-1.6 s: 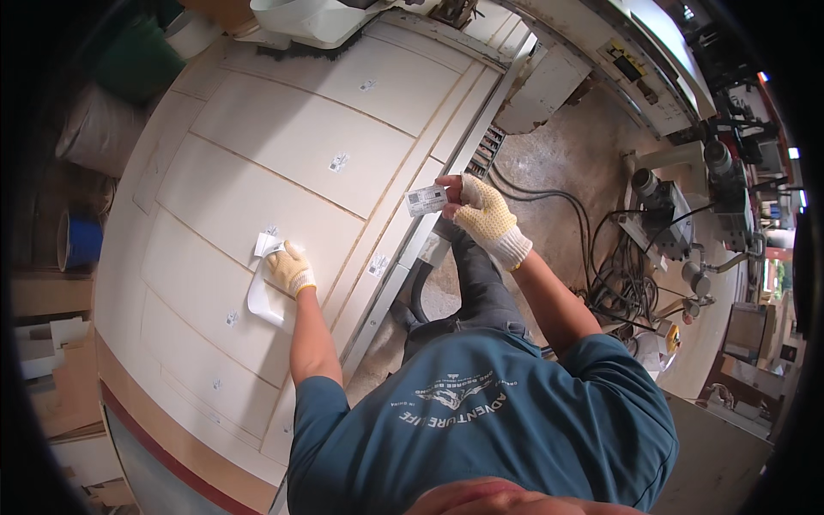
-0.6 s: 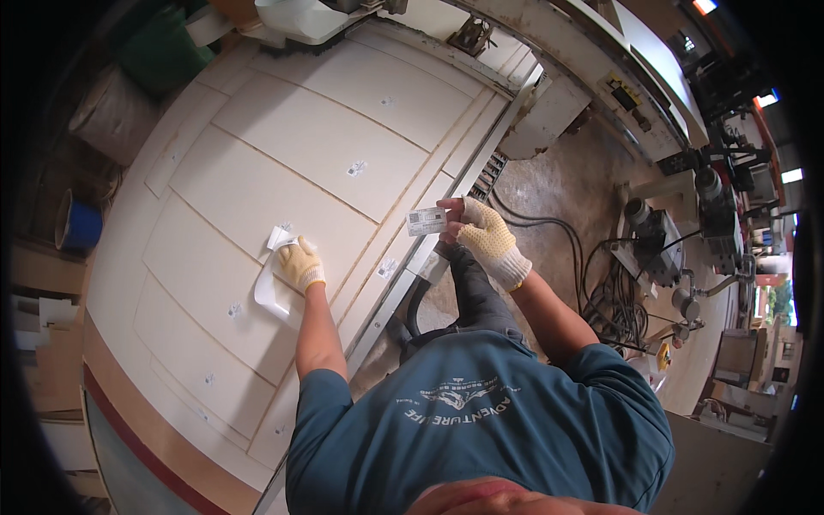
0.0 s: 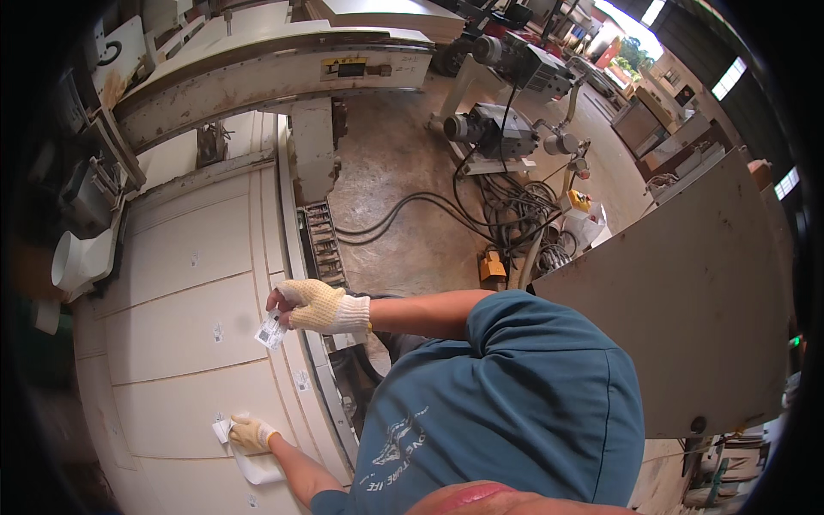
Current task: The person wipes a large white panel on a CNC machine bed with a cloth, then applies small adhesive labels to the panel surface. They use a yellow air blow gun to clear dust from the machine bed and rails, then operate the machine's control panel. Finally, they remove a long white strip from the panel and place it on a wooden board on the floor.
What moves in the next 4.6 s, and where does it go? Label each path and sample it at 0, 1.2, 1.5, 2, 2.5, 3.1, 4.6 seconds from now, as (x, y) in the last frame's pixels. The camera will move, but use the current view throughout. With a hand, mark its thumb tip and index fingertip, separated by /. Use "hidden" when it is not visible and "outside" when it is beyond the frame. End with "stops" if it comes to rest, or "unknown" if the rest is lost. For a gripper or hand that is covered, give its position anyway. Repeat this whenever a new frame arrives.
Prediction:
small printed adhesive label: (272, 331) (284, 333) (286, 313) (300, 341) (301, 353) (288, 359) (324, 391)
right hand: (285, 322)/(273, 311) (303, 320)/(289, 316) (296, 299)/(290, 296) (308, 325)/(303, 323) (307, 334)/(301, 334) (296, 341)/(292, 339) (328, 375)/(322, 372)

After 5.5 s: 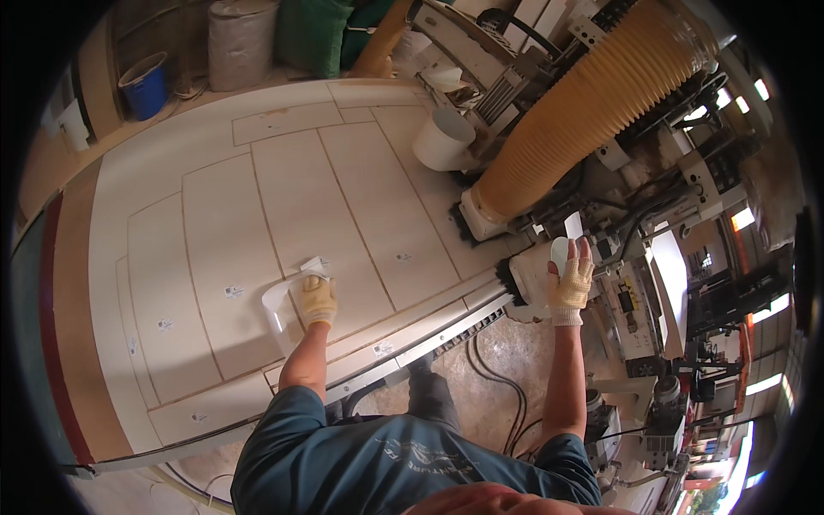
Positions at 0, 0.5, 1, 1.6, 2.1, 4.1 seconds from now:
long white label backing strip: (276, 299) (269, 286) (263, 275) (267, 282) (264, 285) (344, 214)
small printed adhesive label: (573, 225) (577, 249) (599, 274) (622, 275) (627, 269) (503, 247)
left hand: (333, 281)/(326, 282) (326, 271)/(318, 271) (320, 260)/(312, 263) (327, 263)/(320, 264) (323, 268)/(316, 270) (357, 222)/(346, 221)
right hand: (555, 264)/(573, 241) (562, 282)/(573, 260) (577, 299)/(593, 285) (605, 296)/(622, 285) (607, 286)/(623, 277) (511, 246)/(510, 242)

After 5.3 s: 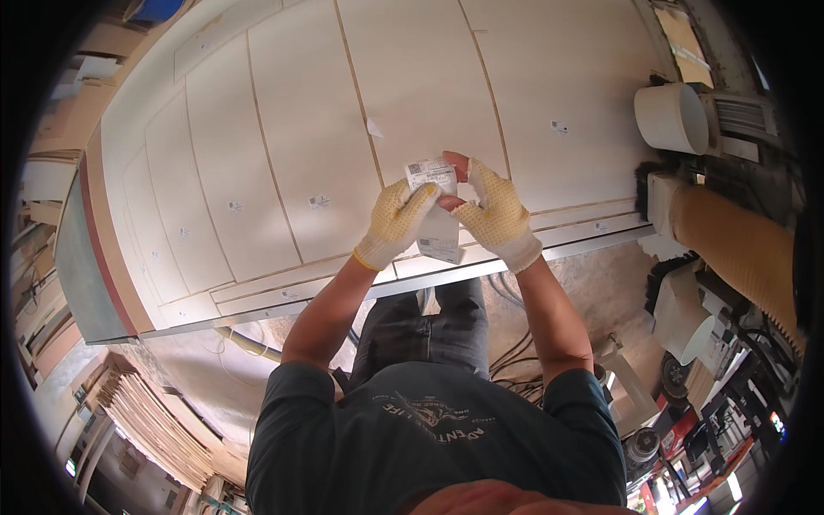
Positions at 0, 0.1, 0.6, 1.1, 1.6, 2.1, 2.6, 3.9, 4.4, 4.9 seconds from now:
long white label backing strip: (438, 232) (431, 165) (469, 215) (478, 203) (450, 168) (402, 194) (407, 220) (314, 193) (317, 192) (313, 186)
small printed adhesive label: (430, 174) (438, 181) (501, 264) (509, 267) (489, 213) (535, 168) (557, 57) outside stops
left hand: (430, 189)/(432, 184) (442, 200)/(444, 188) (439, 147)/(444, 153) (474, 186)/(473, 180) (465, 173)/(469, 173) (417, 191)/(409, 186) (425, 213)/(419, 206) (312, 174)/(311, 171) (316, 174)/(315, 169) (316, 170)/(316, 167)
right hand: (450, 199)/(449, 160) (453, 204)/(450, 161) (502, 245)/(491, 203) (519, 258)/(509, 216) (502, 207)/(497, 195) (551, 164)/(551, 164) (565, 54)/(578, 50) outside outside outside

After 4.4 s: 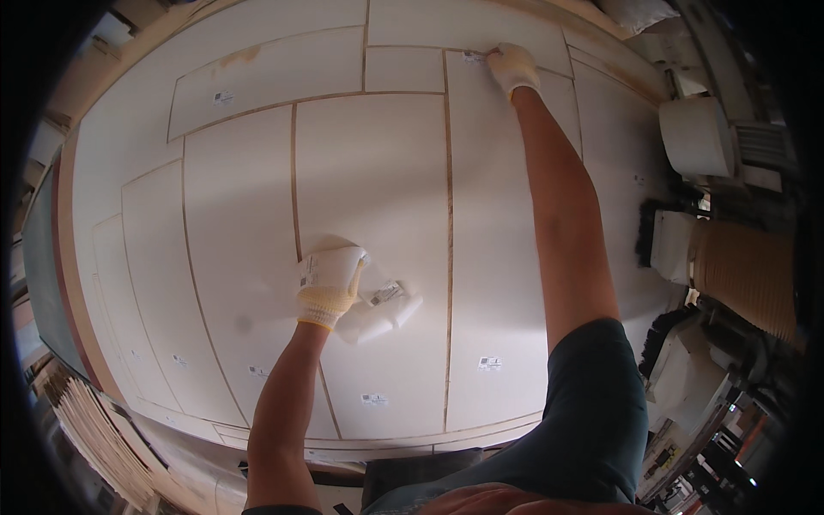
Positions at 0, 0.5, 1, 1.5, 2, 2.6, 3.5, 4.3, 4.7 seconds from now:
long white label backing strip: (357, 286) (357, 282) (366, 275) (379, 236) (265, 312) (258, 319) (264, 325) (228, 279) (212, 282)
small printed adhesive label: (474, 57) (475, 54) (450, 20) (470, 463) (354, 505) (286, 443) (281, 482) (333, 334) (373, 210)
left hand: (359, 266)/(355, 257) (364, 265)/(360, 257) (367, 261)/(354, 255) (377, 209)/(356, 207) (238, 276)/(235, 265) (248, 285)/(242, 271) (254, 298)/(251, 284) (220, 244)/(216, 230) (212, 263)/(209, 252)
right hand: (493, 56)/(495, 55) (494, 54)/(496, 44) (481, 24)/(480, 3) (504, 464)/(499, 462) (380, 514)/(392, 498) (303, 445)/(304, 427) (296, 490)/(299, 480) (358, 339)/(359, 313) (401, 217)/(399, 190)

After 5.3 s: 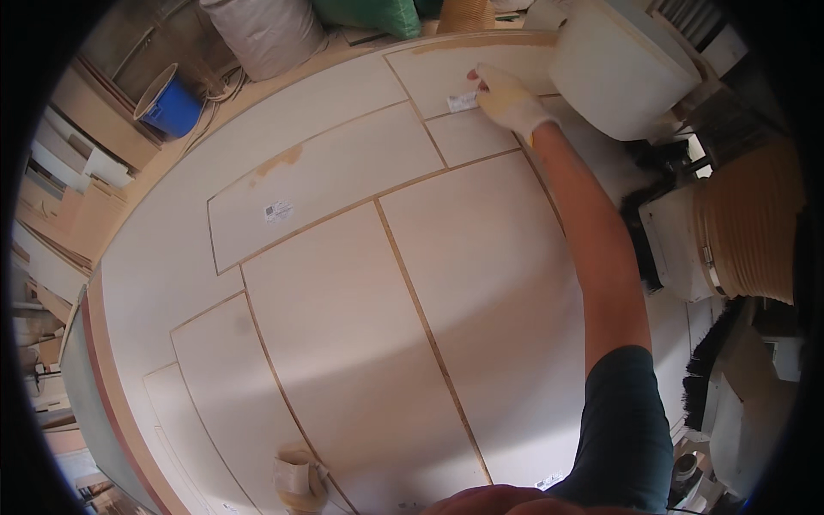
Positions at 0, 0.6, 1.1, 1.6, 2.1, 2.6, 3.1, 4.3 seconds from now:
long white label backing strip: (296, 476) (295, 476) (293, 470) (292, 464) (289, 465) (289, 468) (303, 449) outside
small printed adhesive label: (461, 102) (454, 78) (451, 88) (451, 88) (451, 88) (451, 88) hidden hidden
left hand: (321, 470)/(315, 466) (309, 466)/(315, 469) (305, 460)/(311, 461) (306, 456)/(309, 454) (303, 456)/(305, 453) (305, 457)/(307, 454) (297, 428)/(288, 418) outside
right hand: (480, 95)/(474, 80) (446, 85)/(461, 80) (422, 92)/(436, 85) (414, 97)/(434, 88) (515, 102)/(519, 102) (606, 133)/(609, 133) (613, 511)/(613, 508) outside

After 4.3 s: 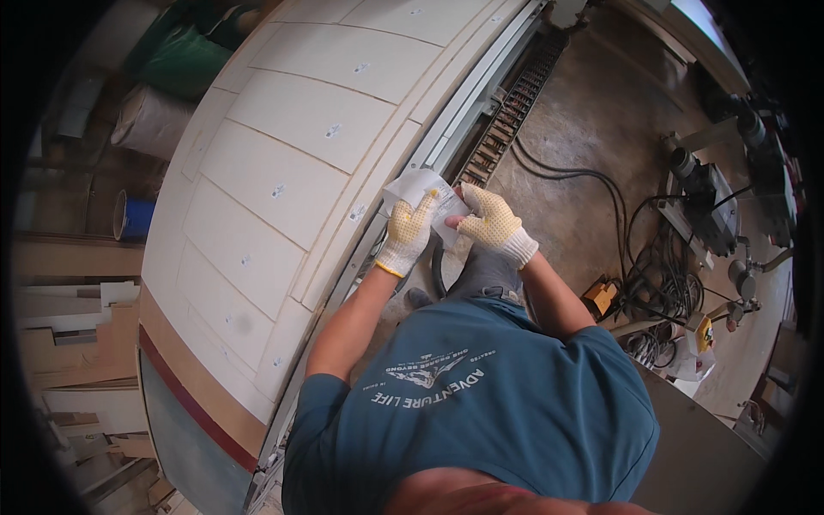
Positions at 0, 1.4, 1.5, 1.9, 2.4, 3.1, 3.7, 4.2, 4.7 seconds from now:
long white label backing strip: (422, 196) (563, 110) (570, 109) (583, 73) (598, 63) (602, 66) (600, 75) (584, 79) (515, 110)
left hand: (434, 197)/(433, 187) (522, 96)/(525, 97) (523, 96)/(528, 98) (534, 58)/(531, 57) (545, 43)/(538, 41) (545, 46)/(539, 44) (541, 58)/(537, 58) (564, 71)/(558, 69) (505, 109)/(508, 103)
right hand: (453, 217)/(454, 201) (607, 119)/(603, 117) (609, 112)/(604, 110) (623, 81)/(614, 77) (639, 74)/(626, 68) (645, 73)/(627, 64) (639, 74)/(624, 70) (616, 84)/(597, 75) (546, 110)/(522, 98)

